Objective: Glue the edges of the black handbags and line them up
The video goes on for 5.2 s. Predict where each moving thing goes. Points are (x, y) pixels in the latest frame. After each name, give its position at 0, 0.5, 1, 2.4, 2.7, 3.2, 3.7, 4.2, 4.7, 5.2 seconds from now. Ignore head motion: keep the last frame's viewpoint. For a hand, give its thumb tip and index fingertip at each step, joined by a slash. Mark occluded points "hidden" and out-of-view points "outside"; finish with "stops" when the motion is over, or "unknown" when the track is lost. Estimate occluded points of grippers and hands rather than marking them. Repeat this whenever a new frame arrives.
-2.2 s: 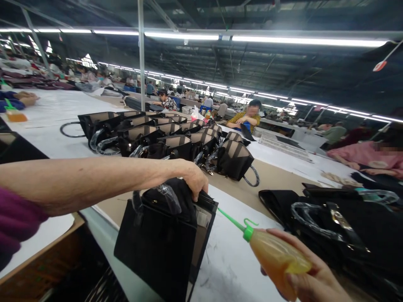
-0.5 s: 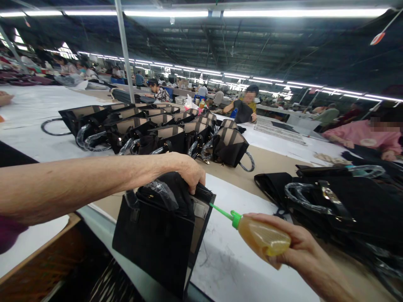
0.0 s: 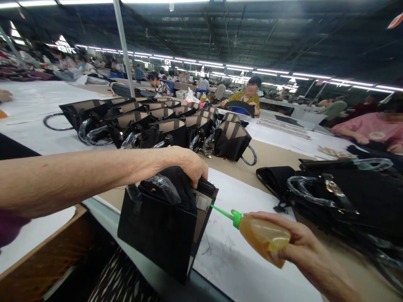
glue bottle with green nozzle: (263, 236) (260, 236) (250, 258) (243, 259) (236, 250) (223, 242) (221, 256) (220, 253) (219, 266) (216, 274)
black handbag with tan sides: (165, 225) (165, 224) (165, 224) (157, 205) (155, 221) (149, 227) (145, 233) (144, 237) (139, 248) (133, 254)
left hand: (194, 187)/(198, 190) (194, 187)/(199, 192) (194, 187)/(198, 190) (176, 183)/(185, 184) (171, 201)/(177, 194) (161, 211)/(172, 203) (158, 212)/(169, 207) (153, 218)/(168, 210) (137, 234)/(166, 214) (135, 238)/(163, 220)
right hand: (273, 252)/(250, 218) (271, 249)/(249, 218) (259, 270)/(236, 239) (258, 271)/(235, 238) (246, 251)/(231, 230) (226, 241)/(219, 224) (225, 251)/(216, 237) (223, 249)/(216, 234) (225, 259)/(214, 245) (223, 265)/(210, 255)

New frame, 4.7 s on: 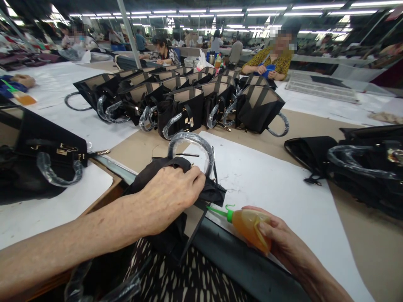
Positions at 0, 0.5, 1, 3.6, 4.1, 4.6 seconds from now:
black handbag with tan sides: (175, 210) (171, 214) (172, 216) (171, 216) (169, 216) (172, 212)
left hand: (172, 198)/(196, 182) (171, 202)/(194, 187) (170, 203)/(194, 187) (182, 198)/(196, 185) (184, 195)/(196, 184) (175, 195)/(196, 183)
right hand: (259, 223)/(243, 210) (257, 228)/(240, 218) (261, 226)/(246, 211) unknown

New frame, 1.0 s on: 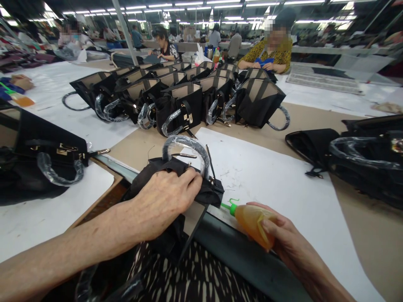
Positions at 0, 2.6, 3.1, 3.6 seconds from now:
left hand: (170, 199)/(194, 183) (182, 193)/(196, 180) (184, 191)/(196, 180) (176, 191)/(196, 178)

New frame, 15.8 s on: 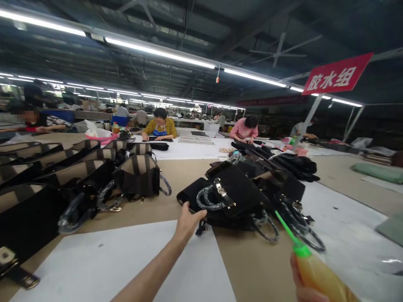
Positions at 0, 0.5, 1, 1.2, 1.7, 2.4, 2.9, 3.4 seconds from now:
black handbag with tan sides: (233, 193) (239, 192) (241, 242) (242, 252) outside outside outside outside
left hand: (205, 212)/(194, 203) (228, 195)/(219, 195) (214, 231)/(205, 237) (218, 248)/(210, 254) outside outside outside outside

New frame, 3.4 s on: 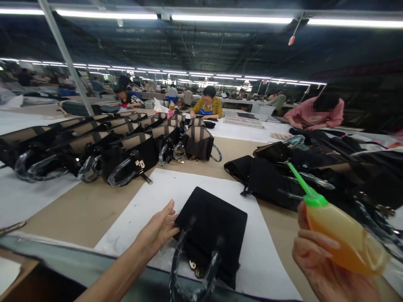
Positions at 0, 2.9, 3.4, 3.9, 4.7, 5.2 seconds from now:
glue bottle with green nozzle: hidden (235, 176) (224, 173) (215, 171) (220, 184) hidden
black handbag with tan sides: (211, 235) (211, 235) (202, 237) (201, 230) (199, 222) (150, 229)
left hand: (175, 201)/(174, 212) (91, 255)/(78, 269) (185, 276)/(208, 262) unknown

